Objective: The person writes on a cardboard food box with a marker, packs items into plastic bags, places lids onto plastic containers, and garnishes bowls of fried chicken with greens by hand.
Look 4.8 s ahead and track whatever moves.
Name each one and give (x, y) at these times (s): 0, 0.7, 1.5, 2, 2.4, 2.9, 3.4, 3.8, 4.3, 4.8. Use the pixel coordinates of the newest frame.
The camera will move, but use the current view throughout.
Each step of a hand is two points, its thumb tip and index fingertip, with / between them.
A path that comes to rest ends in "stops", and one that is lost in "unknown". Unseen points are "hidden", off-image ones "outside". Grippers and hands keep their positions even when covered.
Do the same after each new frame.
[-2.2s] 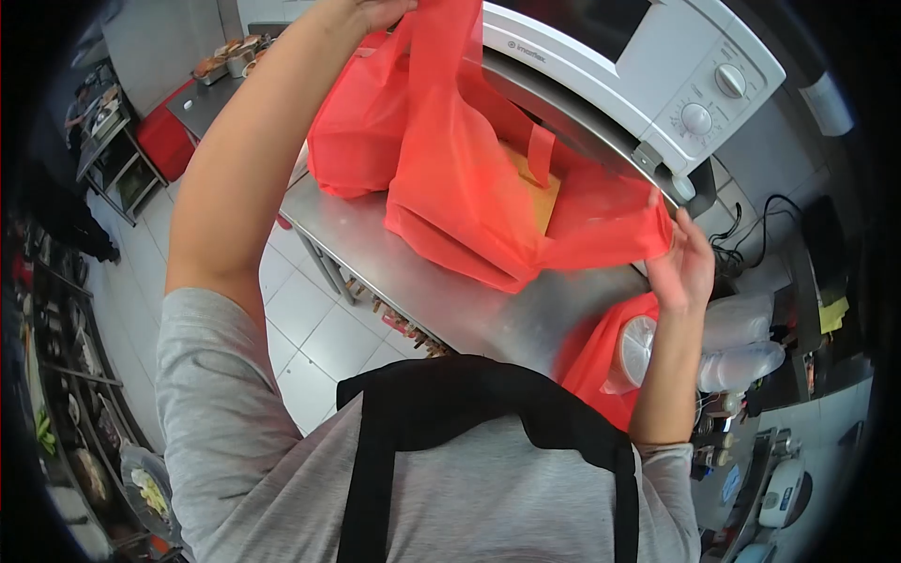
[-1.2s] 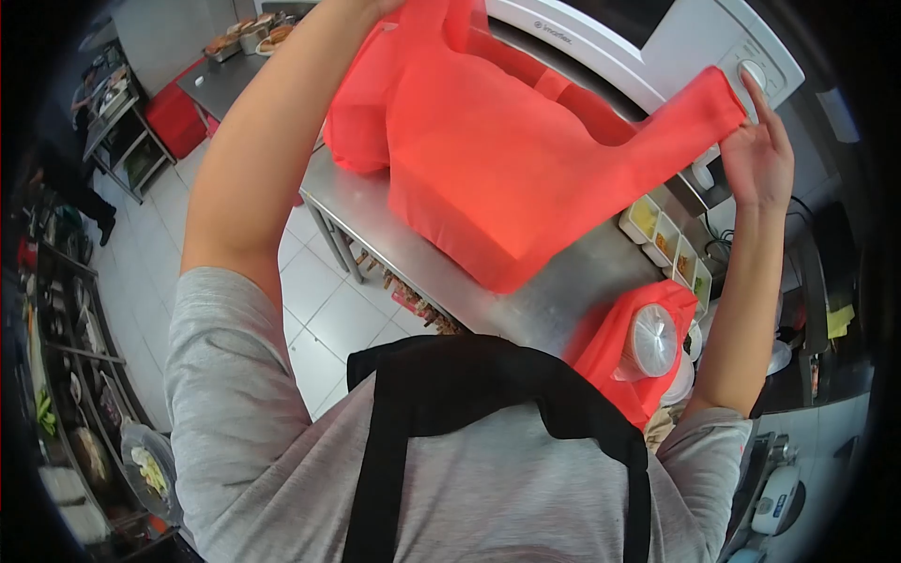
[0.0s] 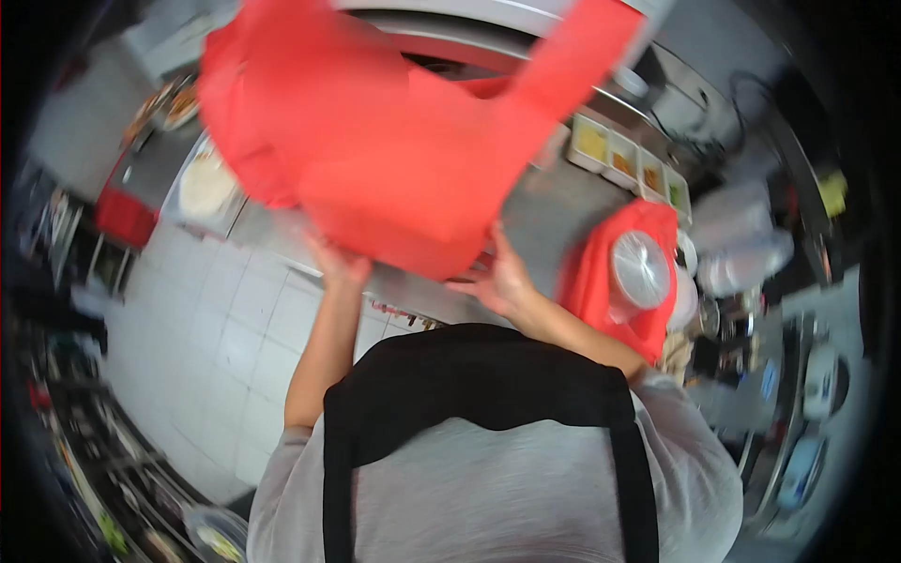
large red tote bag: (401, 162) (397, 141) stops
crumpled red tote bag: (612, 289) (612, 289) (575, 300) (587, 294) (574, 288) (540, 231) (550, 233) (566, 250) (574, 244) (574, 244)
plastic-wrapped round food container: (639, 270) (639, 270) (628, 264) (625, 263) (614, 258) (555, 198) (561, 198) (585, 203) (578, 200) (578, 200)
left hand: (302, 227)/(338, 209) (355, 228)/(369, 228) (590, 395)/(583, 373) (606, 329)/(592, 313) (581, 250)/(572, 243) (540, 189)/(537, 181) (575, 242)/(605, 223) (609, 243)/(634, 221) (573, 369)/(579, 364) (611, 354)/(609, 347)
right hand: (497, 219)/(468, 225) (579, 218)/(567, 200) (651, 303)/(643, 285) (661, 336)/(655, 326) (621, 288)/(614, 267) (566, 228)/(557, 204) (596, 318)/(591, 286) (688, 337)/(690, 320) unknown

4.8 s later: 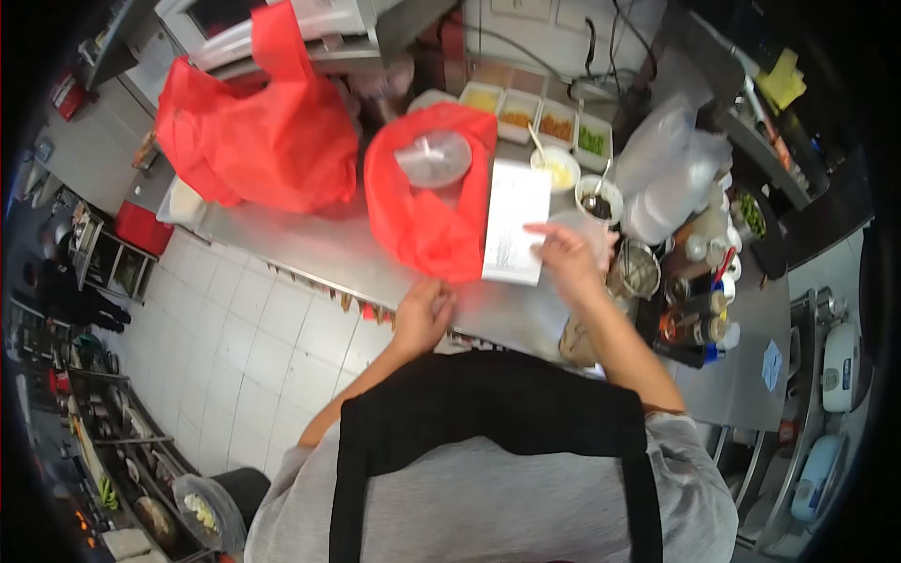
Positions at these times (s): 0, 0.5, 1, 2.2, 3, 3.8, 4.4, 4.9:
paper order receipt: (517, 222) (510, 286) (510, 286) (519, 252) hidden hidden hidden hidden
left hand: (452, 301)/(448, 293) (476, 312)/(483, 288) (478, 313)/(490, 292) (382, 245)/(368, 234) (382, 245)/(372, 236) (385, 246)/(373, 239) (393, 263)/(366, 234) (480, 362)/(491, 343)
right hand: (532, 248)/(527, 221) (519, 309)/(516, 285) (520, 308)/(517, 285) (546, 282)/(534, 264) unknown

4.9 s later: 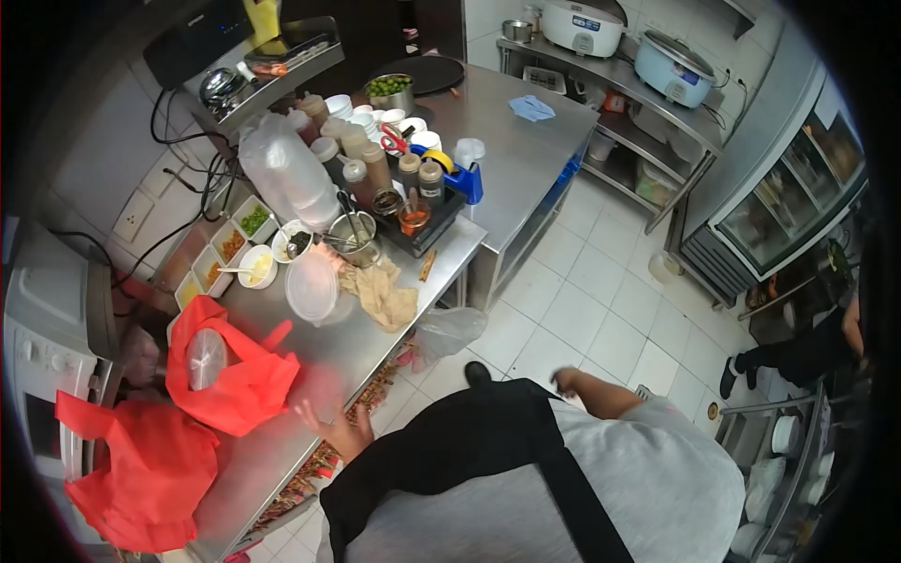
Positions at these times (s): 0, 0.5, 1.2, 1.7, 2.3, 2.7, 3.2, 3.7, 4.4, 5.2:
left hand: (359, 408)/(341, 394) (472, 321)/(459, 300) (636, 154)/(629, 131) (604, 121)/(603, 103) (724, 252)/(742, 245) (649, 413)/(662, 420) outside outside outside outside
right hand: (558, 395)/(555, 390) (581, 343)/(574, 335) (633, 420)/(628, 416) (672, 311)/(672, 305) (594, 426)/(598, 422) (478, 503)/(486, 506) (392, 457)/(394, 458) (311, 558)/(308, 557) outside unknown

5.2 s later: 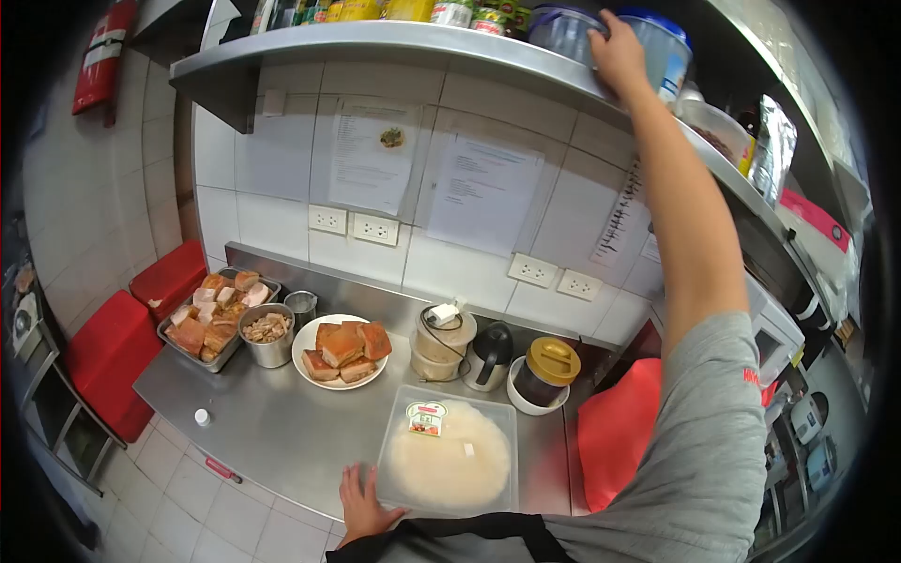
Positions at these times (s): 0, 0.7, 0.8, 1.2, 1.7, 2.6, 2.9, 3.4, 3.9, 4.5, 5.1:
plastic tub with blue-purple lid: (566, 35) (554, 19) (567, 22) (713, 95) outside outside (753, 548) (766, 494) (733, 487) (777, 461) (777, 461)
clear round plastic lid: (740, 455) (740, 455) (740, 455) (740, 455) (740, 455) (740, 455) (740, 455) (740, 455) (740, 453) (776, 448) (774, 446)
clear round plastic container: hidden hidden hidden hidden hidden hidden (744, 461) (744, 461) (738, 461) (778, 453) (777, 450)
left hand: (405, 509)/(374, 470) (375, 487)/(375, 474) (391, 497)/(377, 473) (410, 516)/(377, 477) (548, 515)/(548, 509) outside (744, 545)/(747, 547) (757, 485)/(748, 481) (724, 482)/(724, 475) (772, 452)/(771, 443) (767, 449)/(765, 440)
right hand: (587, 30)/(599, 11) (572, 18)/(580, 0) (591, 12)/outside (790, 123)/(801, 105) outside outside (762, 529)/(764, 530) (766, 489)/(763, 488) (740, 459)/(737, 461) (777, 447)/(780, 437) (776, 440)/(781, 437)

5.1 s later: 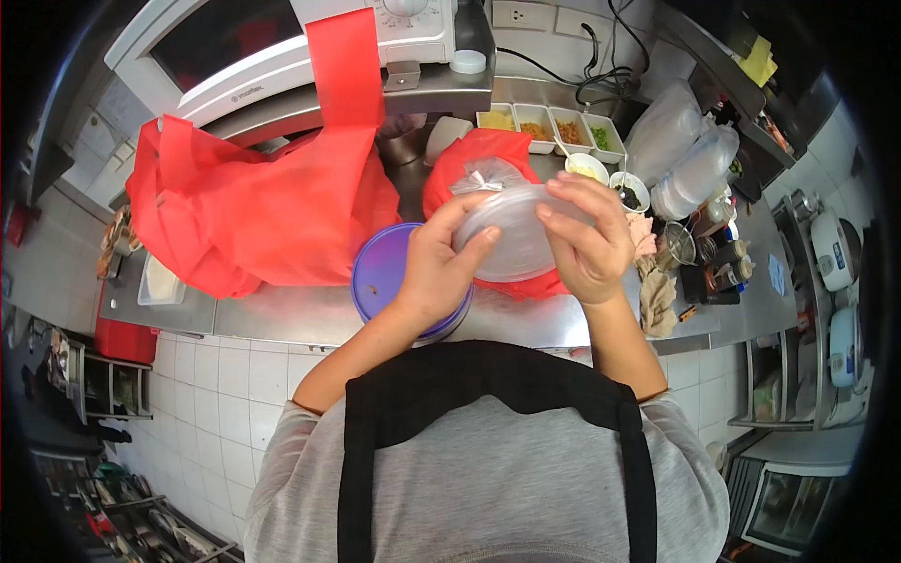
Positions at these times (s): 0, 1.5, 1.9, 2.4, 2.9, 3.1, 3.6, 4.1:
clear round plastic lid: (515, 229) (539, 211) (470, 254) (438, 233) stops
clear round plastic container: (515, 252) (429, 266) (431, 302) stops
left hand: (495, 231)/(492, 200) (380, 223)/(374, 228) (365, 240)/(356, 223) (431, 241)/(424, 196) stops
right hand: (549, 210)/(549, 200) (595, 168)/(590, 168) (505, 175)/(499, 180) (478, 186)/(478, 149) (475, 185)/(479, 155) (478, 184)/(482, 155) (473, 186)/(478, 160) (477, 190)/(481, 163)

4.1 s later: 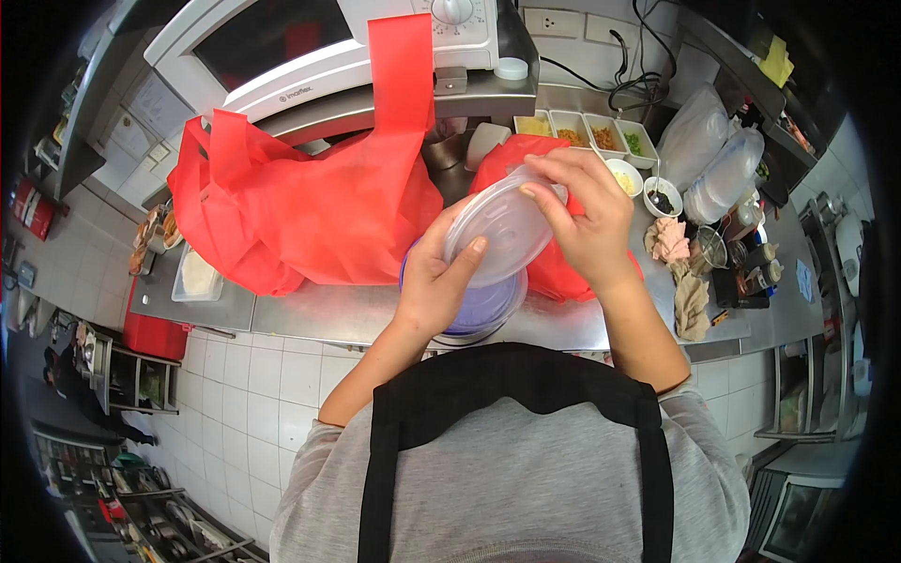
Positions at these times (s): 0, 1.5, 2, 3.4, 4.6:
clear round plastic lid: (498, 228) (479, 265) (482, 270) (484, 280) (457, 273)
left hand: (488, 240)/(478, 201) (464, 244)/(471, 204) (465, 243)/(467, 205) (455, 241)/(456, 216) (433, 236)/(438, 199)
right hand: (531, 188)/(535, 162) (509, 223)/(498, 205) (506, 223)/(492, 203) (490, 215)/(473, 215) (481, 231)/(456, 207)

